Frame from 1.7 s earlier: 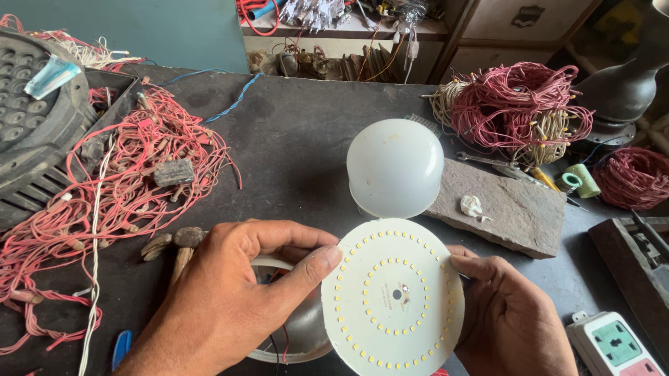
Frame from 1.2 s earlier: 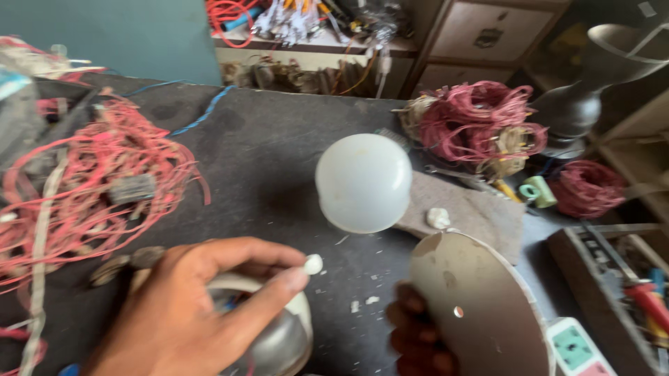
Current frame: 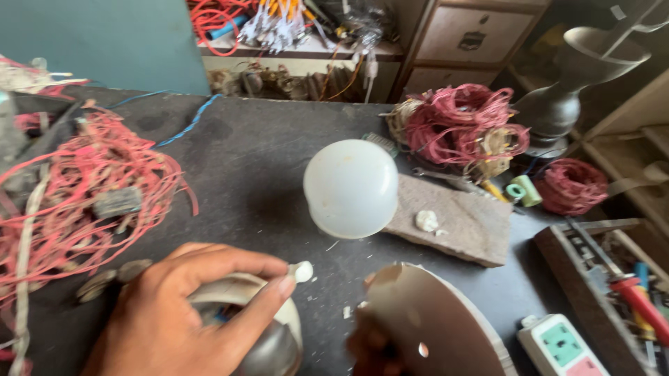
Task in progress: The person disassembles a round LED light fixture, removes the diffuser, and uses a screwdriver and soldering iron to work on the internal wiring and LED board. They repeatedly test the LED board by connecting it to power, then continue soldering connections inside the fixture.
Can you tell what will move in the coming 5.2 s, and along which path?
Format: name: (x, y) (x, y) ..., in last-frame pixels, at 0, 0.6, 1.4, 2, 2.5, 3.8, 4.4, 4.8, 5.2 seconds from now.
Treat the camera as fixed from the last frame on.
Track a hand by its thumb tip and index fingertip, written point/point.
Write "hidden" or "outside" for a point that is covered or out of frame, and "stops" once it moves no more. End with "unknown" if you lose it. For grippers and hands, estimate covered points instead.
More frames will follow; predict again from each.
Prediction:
round white LED board: (437, 329) (358, 288) (341, 270) (307, 273) (308, 277) (317, 266) (317, 265) (385, 284) (398, 310)
left hand: (280, 293)/(276, 272) (302, 292)/(292, 265) (258, 250)/(266, 249) (246, 246)/(263, 212) (254, 247)/(252, 213) (264, 244)/(256, 211) (261, 237)/(258, 210) (273, 241)/(274, 236) (273, 256)/(271, 240)
right hand: (409, 281)/(396, 297) (420, 252)/(394, 264) (408, 305)/(399, 291) (346, 345)/(335, 334) (339, 354)/(339, 342) (349, 345)/(348, 329) (376, 332)/(374, 292) (444, 253)/(430, 254) (429, 271)/(424, 282)

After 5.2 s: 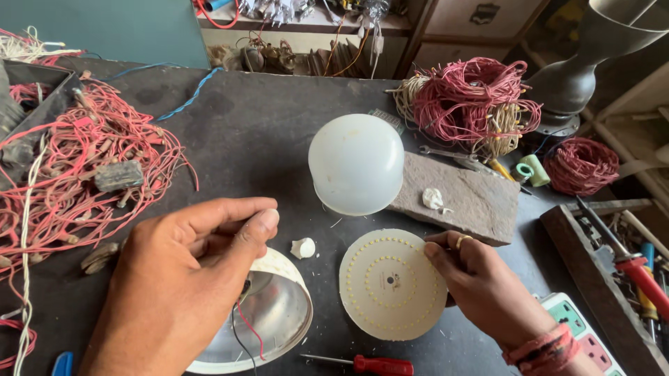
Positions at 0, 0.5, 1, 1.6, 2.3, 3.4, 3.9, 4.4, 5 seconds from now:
round white LED board: (393, 284) (381, 289) (381, 289) (381, 289) (360, 262) (384, 276) stops
bowl-shaped lamp housing with wires: (251, 315) (251, 315) (251, 315) (251, 315) (251, 315) (272, 285) (271, 278) (288, 290) (298, 290)
red-handled screwdriver: (361, 363) (361, 363) (361, 363) (361, 363) (361, 363) (347, 358) (353, 349) (342, 311) (329, 347)
left hand: (268, 228)/(266, 214) (269, 229)/(269, 211) (263, 227)/(259, 209) (258, 231)/(251, 215) (315, 226)/(294, 202) (262, 257)/(229, 231) (252, 245)/(242, 226) (285, 253)/(252, 246) (262, 307)/(291, 260)
right hand: (425, 247)/(419, 258) (446, 261)/(453, 259) (443, 272)/(462, 277) (389, 313)/(399, 228) (416, 235)/(398, 233) (349, 358)/(351, 326) (356, 367)/(341, 351) (325, 325)/(326, 302) (302, 339)/(303, 315)

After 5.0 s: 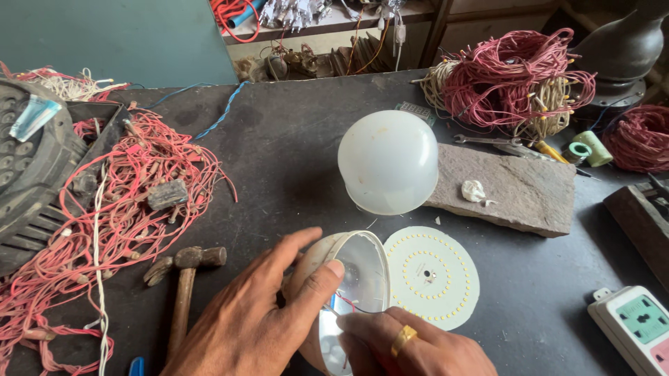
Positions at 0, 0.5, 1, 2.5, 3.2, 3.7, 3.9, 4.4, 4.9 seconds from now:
bowl-shaped lamp housing with wires: (341, 298) (341, 296) (348, 293) (344, 295) (350, 307) (336, 339) (335, 343) stops
red-handled screwdriver: (376, 353) (356, 364) (332, 345) (322, 346) (335, 358) outside outside outside hidden
left hand: (306, 317)/(330, 269) (312, 315)/(331, 266) (315, 319)/(327, 295) (304, 303)/(314, 250) (311, 304)/(326, 259) (308, 312)/(333, 274) (308, 316)/(335, 278) (317, 317)/(336, 271) (315, 319)/(335, 276)
right hand: (349, 345)/(348, 321) (348, 352)/(341, 333) (335, 366)/(330, 340) (334, 360)/(325, 333) (348, 367)/(336, 336) outside/(329, 338) outside/(334, 339) outside/(344, 346) outside/(338, 340)

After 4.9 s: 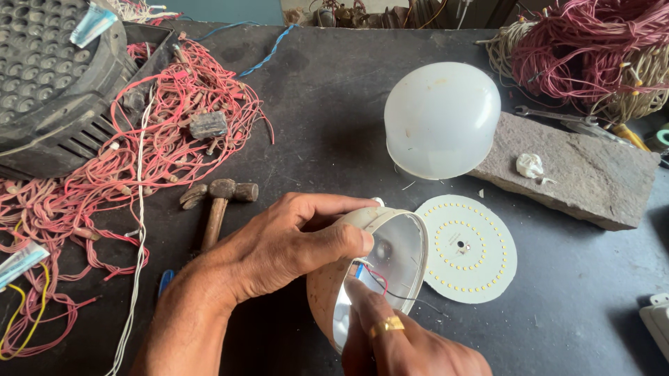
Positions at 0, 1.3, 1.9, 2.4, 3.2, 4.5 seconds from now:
bowl-shaped lamp housing with wires: (368, 277) (348, 185) (336, 198) (356, 255) (366, 272) (376, 284)
red-handled screwdriver: hidden (495, 240) (465, 267) (420, 288) (420, 290) (434, 297)
left hand: (355, 244)/(372, 217) (362, 236)/(357, 133) (311, 166)/(318, 126) (360, 201)/(356, 193) (377, 212)/(377, 218) (410, 231)/(391, 237)
right hand: (371, 332)/(364, 280) (536, 260)/(508, 236) (490, 271)/(482, 251) (414, 288)/(407, 274) (416, 298)/(409, 279) (417, 304)/(404, 286)

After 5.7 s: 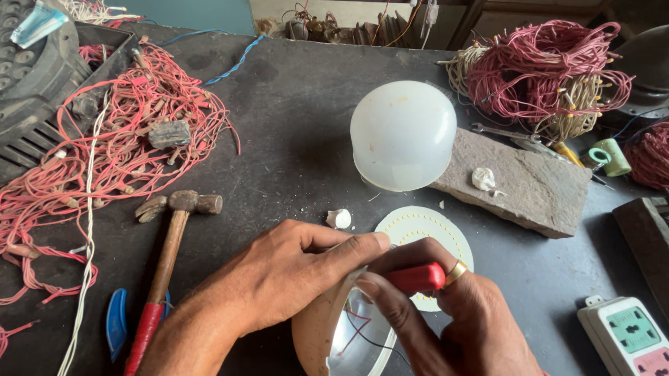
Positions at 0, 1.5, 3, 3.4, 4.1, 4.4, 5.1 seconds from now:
bowl-shaped lamp housing with wires: (343, 319) (345, 318) (334, 300) (333, 303) (331, 303) stops
red-handled screwdriver: (392, 280) (396, 281) (379, 302) (360, 327) (373, 325) (374, 299) (358, 333)
left hand: (375, 249)/(366, 261) (373, 251)/(362, 271) (355, 230)/(313, 287) (355, 236)/(316, 285) (349, 239)/(310, 290) (351, 237)/(321, 288) (348, 238)/(314, 288)
right hand: (372, 294)/(374, 273) (360, 277)/(363, 251) (358, 308)/(380, 273) (342, 323)/(352, 307) (343, 322)/(346, 304) (353, 311)/(358, 296) (330, 322)/(343, 309)

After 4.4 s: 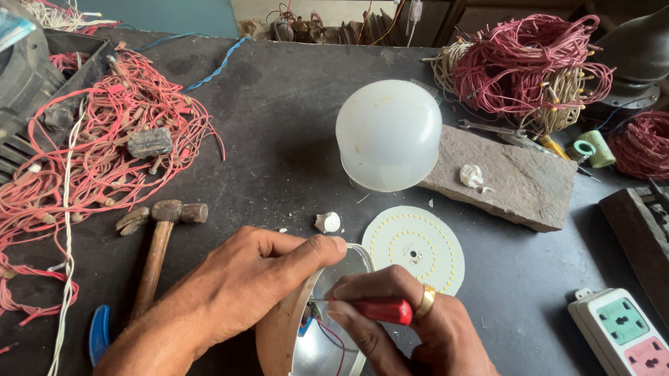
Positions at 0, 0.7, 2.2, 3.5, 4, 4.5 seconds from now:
red-handled screwdriver: (361, 307) (345, 344) (345, 359) (347, 344) (393, 301) (365, 308)
left hand: (336, 244)/(309, 297) (332, 245)/(302, 298) (330, 254)/(308, 291) (331, 262)/(311, 291) (333, 253)/(299, 300) (340, 250)/(329, 269)
right hand: (340, 321)/(344, 305) (316, 334)/(329, 320) (320, 339)/(330, 327) (317, 334)/(322, 320) (367, 301)/(374, 294) (330, 314)/(343, 282)

